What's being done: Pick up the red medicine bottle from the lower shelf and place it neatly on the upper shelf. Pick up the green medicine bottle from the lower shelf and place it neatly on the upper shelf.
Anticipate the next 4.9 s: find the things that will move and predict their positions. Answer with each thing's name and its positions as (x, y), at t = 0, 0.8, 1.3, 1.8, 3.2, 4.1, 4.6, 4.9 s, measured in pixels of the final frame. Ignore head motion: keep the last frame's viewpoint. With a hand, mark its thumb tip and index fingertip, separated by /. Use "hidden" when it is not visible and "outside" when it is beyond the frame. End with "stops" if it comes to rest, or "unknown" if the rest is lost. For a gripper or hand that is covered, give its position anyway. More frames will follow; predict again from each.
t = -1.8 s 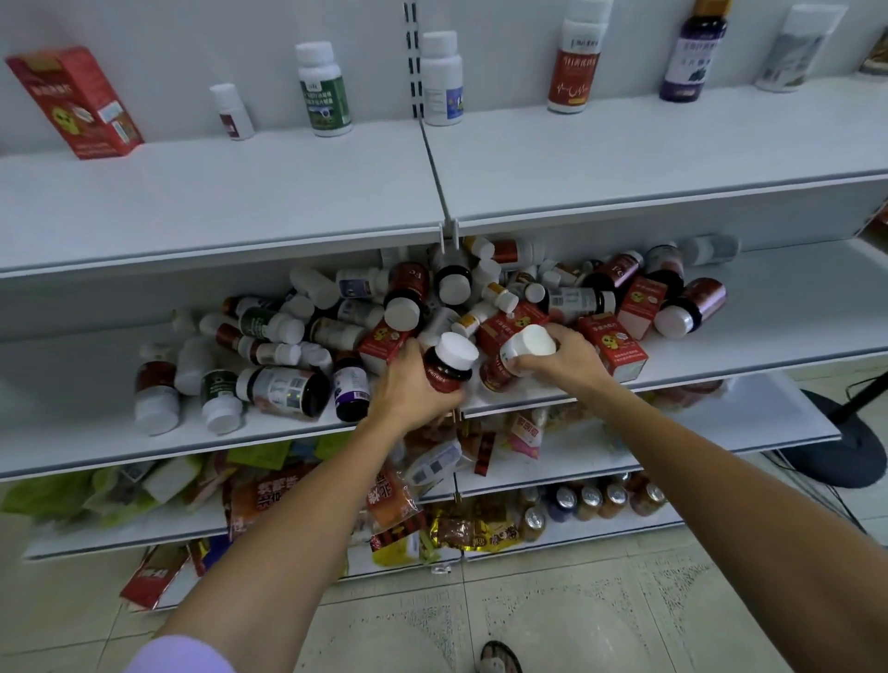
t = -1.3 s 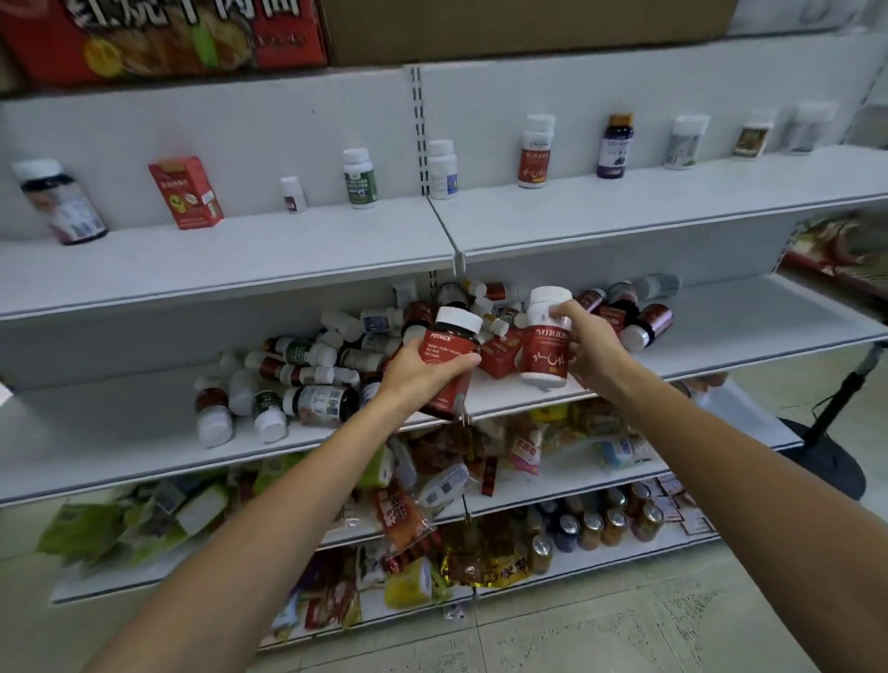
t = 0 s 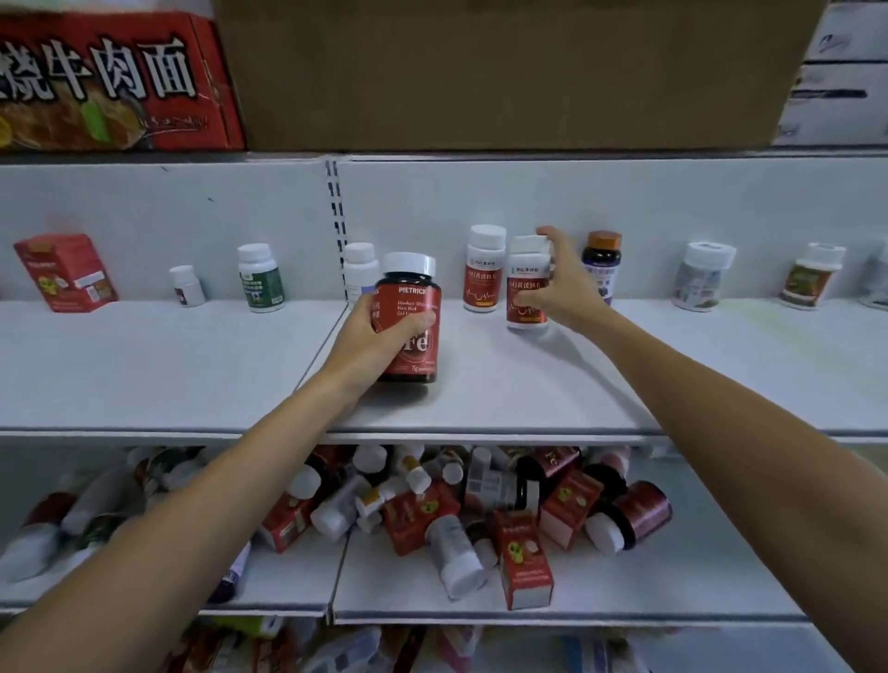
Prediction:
dark bottle with red Fe label: (407, 319) (342, 312) outside outside outside outside stops
left hand: (430, 312)/(408, 292) (359, 305)/(330, 280) outside outside outside outside outside outside
right hand: (513, 303)/(532, 235) (467, 247)/(503, 189) outside outside outside outside (15, 523)/(86, 458) (101, 617)/(168, 556)

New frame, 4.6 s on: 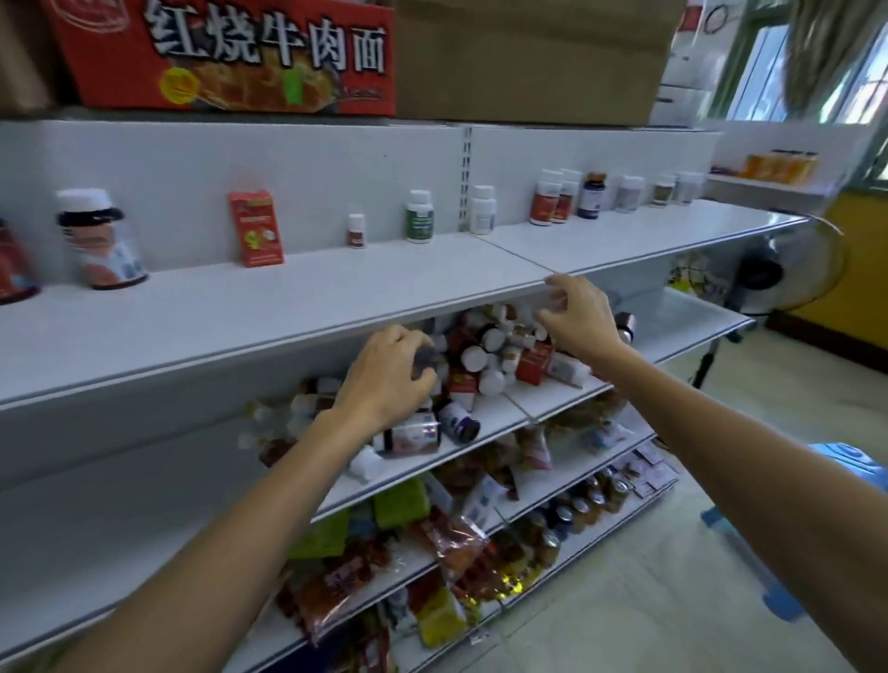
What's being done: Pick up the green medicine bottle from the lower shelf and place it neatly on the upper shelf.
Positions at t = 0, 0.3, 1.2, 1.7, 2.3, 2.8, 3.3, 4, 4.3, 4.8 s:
white bottle with green label: (361, 459) (361, 459) (362, 459) (358, 457) (413, 390) (611, 362) (739, 308) (738, 243) (659, 241) (504, 235)
white bottle with green label: (375, 385) (375, 385) (375, 385) (372, 382) (470, 357) (688, 359) (829, 335) (813, 254) (725, 229) (563, 221)
left hand: (429, 363)/(430, 342) (453, 428)/(449, 408) (375, 478)/(357, 442) (352, 471)/(357, 435) (419, 377)/(412, 377) (620, 358)/(628, 356) (768, 308)/(747, 301) (760, 242)/(739, 231) (685, 242)/(663, 229) (524, 234)/(503, 226)
right hand: (541, 312)/(546, 279) (565, 360)/(565, 333) (424, 392)/(423, 378) (381, 389)/(387, 376) (468, 337)/(470, 338) (679, 325)/(670, 330) (814, 319)/(825, 309) (821, 229)/(811, 234) (716, 219)/(717, 208) (556, 217)/(548, 196)

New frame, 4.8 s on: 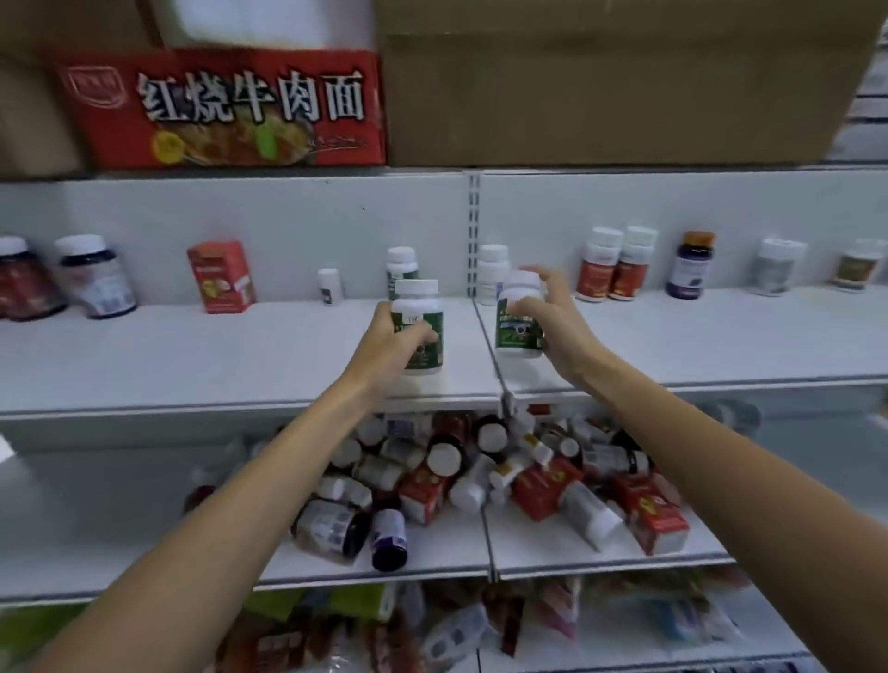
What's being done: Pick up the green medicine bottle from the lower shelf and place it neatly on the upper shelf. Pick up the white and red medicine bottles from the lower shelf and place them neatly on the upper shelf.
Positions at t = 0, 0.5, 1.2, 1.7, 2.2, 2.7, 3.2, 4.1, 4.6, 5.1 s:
white bottle with green label: (416, 326) (391, 293) stops
white bottle with green label: (520, 315) (447, 286) (433, 275) stops
white bottle with red label: (203, 493) (203, 493) (203, 493) (203, 493) (203, 493) (203, 493) (200, 520) (203, 517) (96, 546) (6, 549)
small white bottle with yellow label: (324, 489) (324, 489) (324, 489) (324, 489) (324, 489) (324, 489) (322, 485) (281, 471) (188, 495) (101, 500)
left hand: (438, 329)/(421, 312) (405, 301)/(393, 281) (407, 305)/(383, 281) (387, 347)/(373, 326) (332, 537)/(325, 505) (259, 607)/(253, 569) (179, 543)/(183, 525) (184, 525)/(157, 509) (43, 512)/(42, 510) outside
right hand: (506, 309)/(517, 274) (441, 298)/(447, 256) (430, 290)/(444, 241) (441, 325)/(456, 268) (431, 447)/(425, 391) (379, 515)/(379, 468) (313, 489)/(331, 463) (272, 475)/(286, 458) (159, 479)/(169, 483) (93, 468)/(89, 484)

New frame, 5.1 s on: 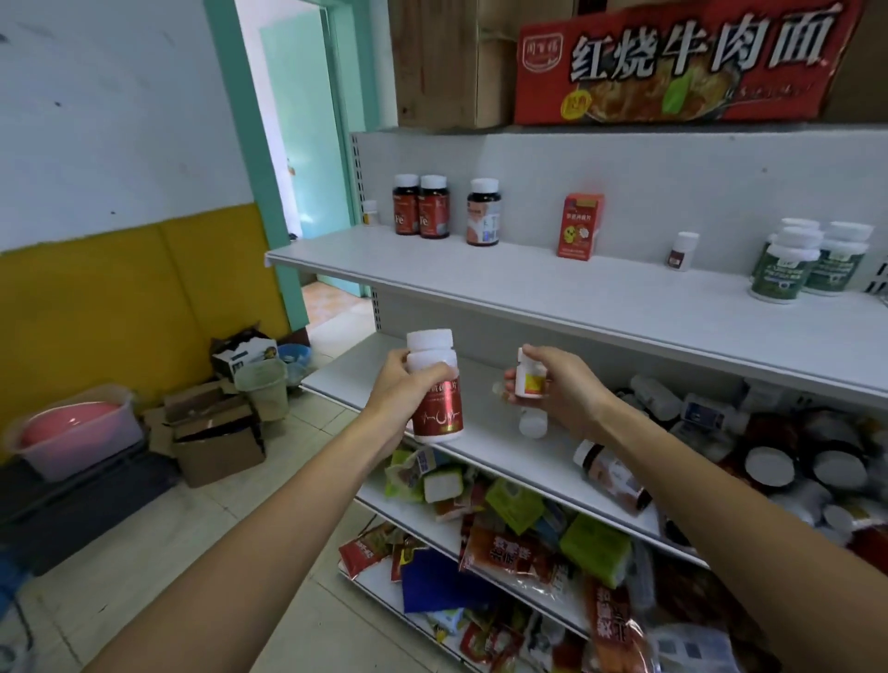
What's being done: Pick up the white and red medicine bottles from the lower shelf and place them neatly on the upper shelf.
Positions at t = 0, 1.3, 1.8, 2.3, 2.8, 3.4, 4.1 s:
white bottle with red label: (434, 386) (277, 220) (297, 209) (300, 205) (366, 206) (666, 377) outside
small white bottle with yellow label: (530, 373) (340, 234) (356, 213) (353, 203) (323, 194) hidden hidden
left hand: (462, 375)/(435, 359) (295, 220)/(287, 208) (315, 213)/(308, 200) (314, 215)/(310, 197) (373, 233)/(380, 219) (595, 378)/(617, 356) outside
right hand: (521, 350)/(516, 360) (342, 242)/(351, 224) (368, 225)/(375, 215) (378, 214)/(386, 205) (391, 177)/(390, 191) (676, 336)/(752, 309) outside

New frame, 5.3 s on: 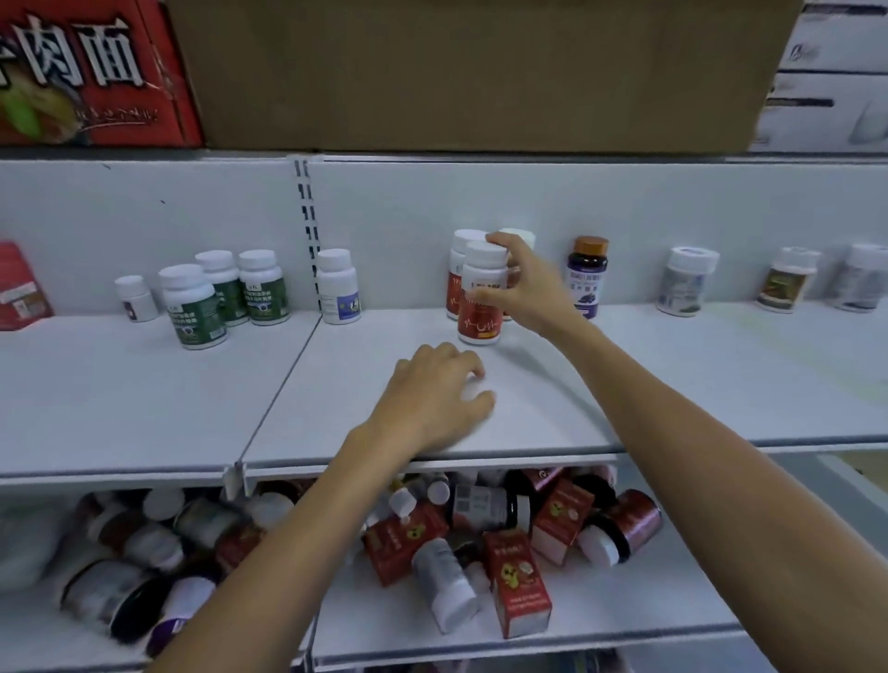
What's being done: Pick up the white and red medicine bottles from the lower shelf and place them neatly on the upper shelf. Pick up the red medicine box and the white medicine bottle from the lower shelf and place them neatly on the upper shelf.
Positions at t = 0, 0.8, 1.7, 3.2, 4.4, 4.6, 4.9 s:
red medicine box: (518, 583) (518, 583) (518, 583) (500, 569) outside outside outside
wide white medicine jar: (444, 583) (444, 583) (444, 583) (407, 587) outside outside outside
left hand: (494, 385)/(485, 366) (440, 400)/(438, 374) outside (435, 624)/(373, 540) outside outside outside
right hand: (469, 292)/(486, 240) (475, 308)/(512, 228) (454, 585)/(463, 534) (480, 603)/(519, 559) outside outside outside

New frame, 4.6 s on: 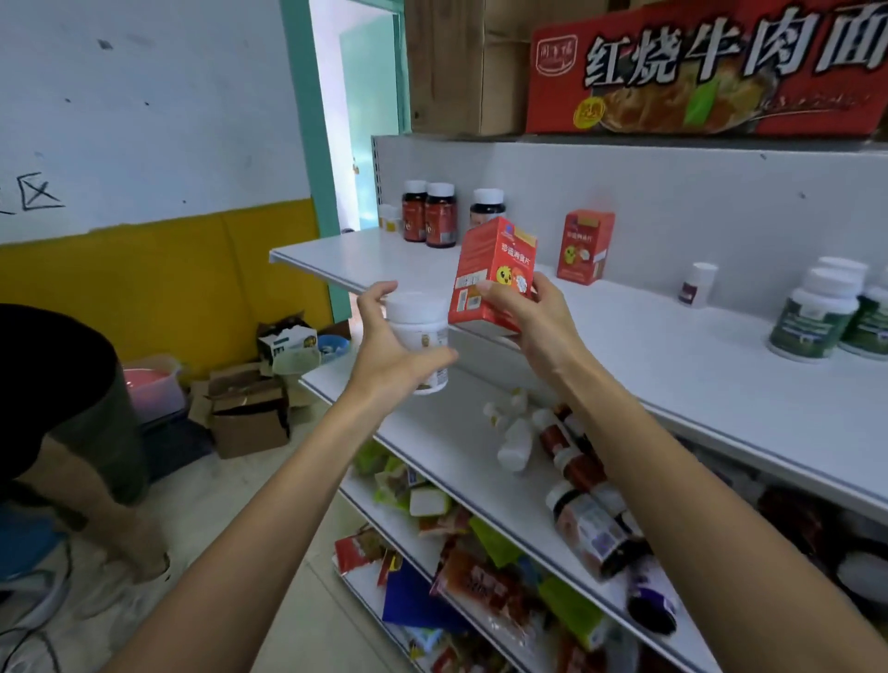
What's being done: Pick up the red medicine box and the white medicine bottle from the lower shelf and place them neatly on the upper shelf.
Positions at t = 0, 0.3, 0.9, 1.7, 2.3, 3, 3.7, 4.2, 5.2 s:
red medicine box: (493, 276) (559, 251) (622, 265) (615, 249) (615, 249) hidden hidden hidden hidden
wide white medicine jar: (419, 340) (474, 279) (545, 246) (556, 258) outside hidden hidden hidden hidden
left hand: (453, 348)/(403, 285) (505, 290)/(475, 268) (551, 269)/(543, 246) (566, 272)/(551, 257) outside unknown
right hand: (472, 289)/(491, 274) (516, 257)/(583, 212) (593, 272)/(655, 221) (614, 228)/(634, 225) outside unknown

